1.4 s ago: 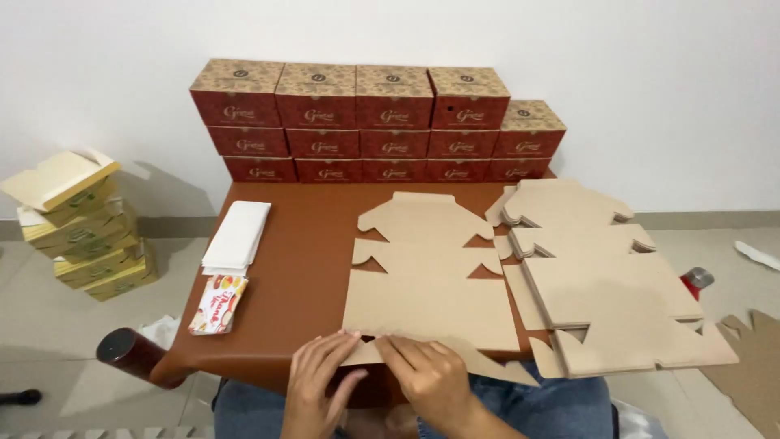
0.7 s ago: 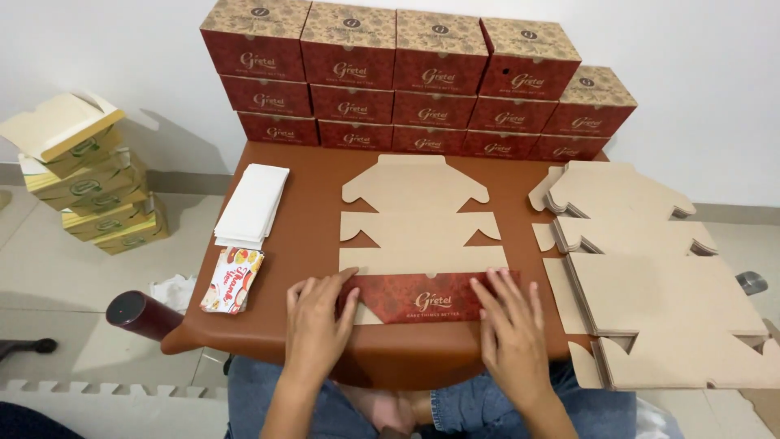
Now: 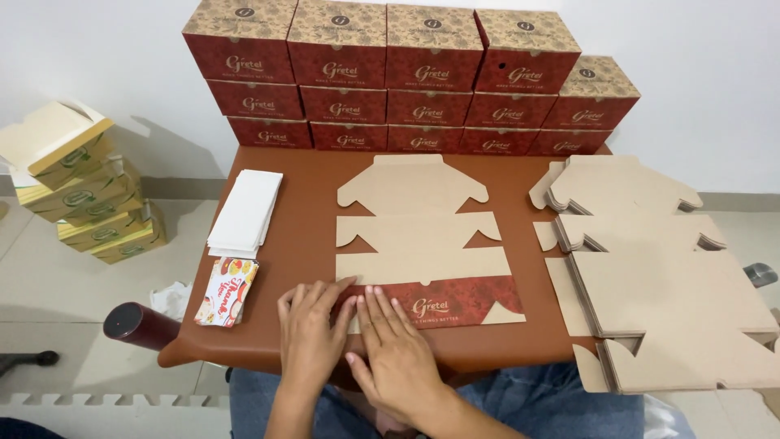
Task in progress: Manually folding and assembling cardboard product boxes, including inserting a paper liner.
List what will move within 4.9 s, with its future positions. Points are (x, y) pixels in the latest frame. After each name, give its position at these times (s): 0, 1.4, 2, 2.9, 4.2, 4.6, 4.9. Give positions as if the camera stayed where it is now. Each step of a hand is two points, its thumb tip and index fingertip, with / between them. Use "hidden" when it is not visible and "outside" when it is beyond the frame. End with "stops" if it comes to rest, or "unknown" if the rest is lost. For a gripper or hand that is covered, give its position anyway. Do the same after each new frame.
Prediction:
red and brown cardboard box: (422, 244) (426, 249) (430, 300) (432, 282) (400, 284) stops
left hand: (355, 303)/(351, 279) (360, 302)/(354, 280) (371, 397)/(358, 340) (341, 302)/(323, 280) (400, 292)/(377, 254) (402, 292)/(384, 255) (405, 294)/(406, 260)
right hand: (353, 356)/(362, 301) outside (528, 389)/(482, 337) (378, 296)/(392, 253) (434, 333)/(462, 278) (423, 246)/(430, 216) (469, 297)/(466, 262)

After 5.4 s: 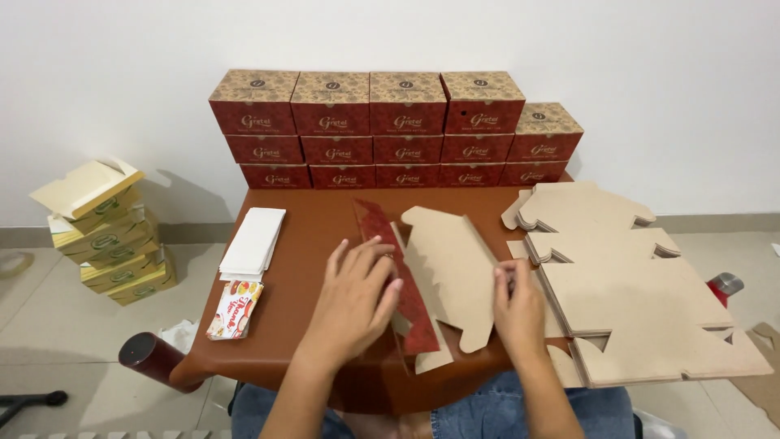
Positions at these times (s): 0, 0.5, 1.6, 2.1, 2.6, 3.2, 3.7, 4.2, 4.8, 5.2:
red and brown cardboard box: (424, 280) (375, 285) (367, 282) (394, 261) (402, 254) (414, 282) (415, 279) (413, 279) (404, 279) (403, 278)
left hand: (401, 283)/(393, 281) (345, 325)/(348, 288) (343, 320)/(330, 285) (421, 369)/(415, 338) (373, 323)/(364, 272) (377, 377)/(375, 359) (434, 363)/(413, 318) (449, 338)/(428, 300) stops
right hand: (499, 272)/(500, 269) (408, 324)/(416, 262) (366, 338)/(363, 264) (456, 204)/(455, 200) (449, 303)/(446, 281) (495, 374)/(473, 354) (470, 383)/(459, 360) (468, 344)/(478, 323) (456, 339)/(451, 308) (448, 285)/(443, 264)

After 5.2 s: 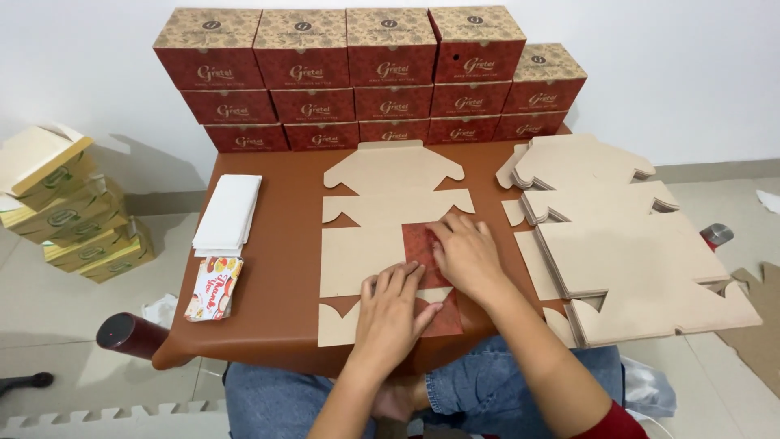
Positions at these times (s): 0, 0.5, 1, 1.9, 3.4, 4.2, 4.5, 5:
left hand: (441, 305)/(418, 266) (439, 302)/(420, 267) (439, 301)/(419, 265) (435, 301)/(416, 266) (330, 357)/(323, 346) (378, 328)/(362, 313) (371, 318)/(344, 297) (373, 317)/(318, 277)
right hand: (438, 246)/(432, 225) (432, 236)/(445, 205) (421, 206)/(420, 186) (400, 167)/(405, 150) (425, 347)/(434, 291) (418, 342)/(398, 304) (424, 335)/(408, 301) (435, 333)/(416, 301)

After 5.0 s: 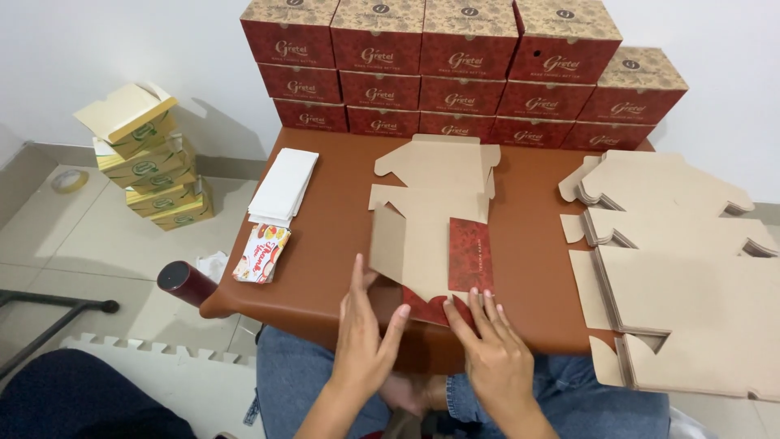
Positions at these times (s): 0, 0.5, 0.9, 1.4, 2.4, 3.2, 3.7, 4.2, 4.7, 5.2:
red and brown cardboard box: (434, 232) (444, 232) (444, 232) (446, 234) (449, 233) (448, 233) (442, 260) (442, 265) (431, 262) (443, 254)
left hand: (405, 309)/(358, 260) (421, 274)/(418, 234) (417, 243)/(382, 207) (418, 243)/(424, 203) (428, 228)/(420, 167) (408, 183)/(391, 173) (356, 279)/(335, 240) (477, 292)/(481, 282) (475, 300)/(481, 302) (459, 316)/(472, 314)
right hand: (465, 338)/(451, 301) (434, 353)/(439, 305) (434, 354)/(439, 307) (435, 354)/(439, 306) (434, 354)/(438, 305) (546, 331)/(531, 299) (626, 333)/(597, 283) (556, 329)/(547, 313) (523, 322)/(514, 308) (572, 288)/(560, 260)

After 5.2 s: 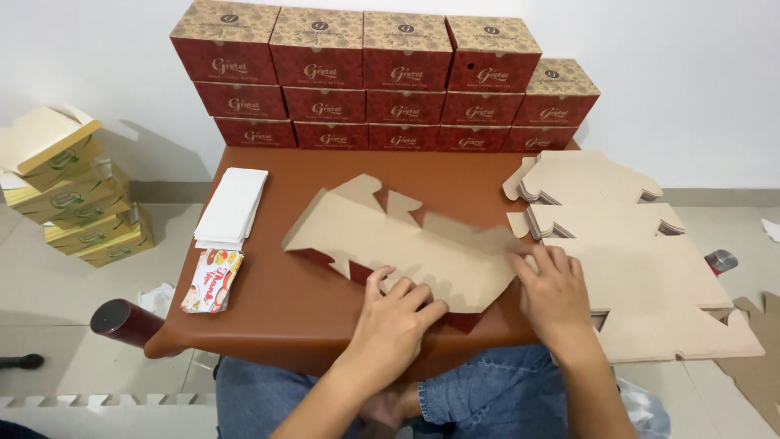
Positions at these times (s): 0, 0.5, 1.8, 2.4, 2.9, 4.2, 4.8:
red and brown cardboard box: (405, 256) (417, 245) (407, 243) (405, 247) (404, 242) (417, 235) (417, 233)
left hand: (425, 314)/(437, 310) (427, 334)/(426, 294) (373, 312)/(376, 285) (373, 309)/(375, 288) (377, 312)/(381, 294) (367, 274)/(371, 265) (383, 280)/(388, 278)
right hand: (525, 276)/(512, 251) (494, 341)/(491, 337) (443, 293)/(413, 271) (451, 294)/(445, 288) (418, 301)/(402, 288) (427, 308)/(423, 302) (421, 310)/(415, 301)

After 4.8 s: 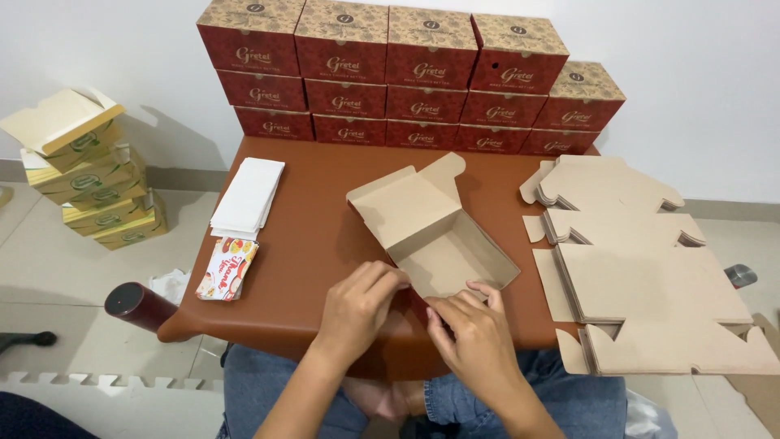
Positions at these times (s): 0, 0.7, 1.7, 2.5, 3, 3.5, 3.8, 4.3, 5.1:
white paper liner: (249, 194) (249, 194) (249, 194) (243, 183) (237, 182) (303, 265) (427, 246) (424, 249) (411, 246)
left hand: (397, 283)/(402, 281) (390, 285)/(395, 282) (272, 274)/(268, 253) (232, 263)/(234, 248) (233, 264)/(235, 247) (294, 286)/(284, 250) (397, 251)/(383, 209) (396, 226)/(405, 233) (253, 283)/(169, 260)
right hand: (433, 315)/(428, 305) (412, 306)/(410, 295) (332, 304)/(313, 280) (251, 217)/(247, 214) (244, 199)/(245, 199) (355, 253)/(352, 243) (478, 241)/(467, 237) (444, 225)/(444, 245) (279, 289)/(267, 269)

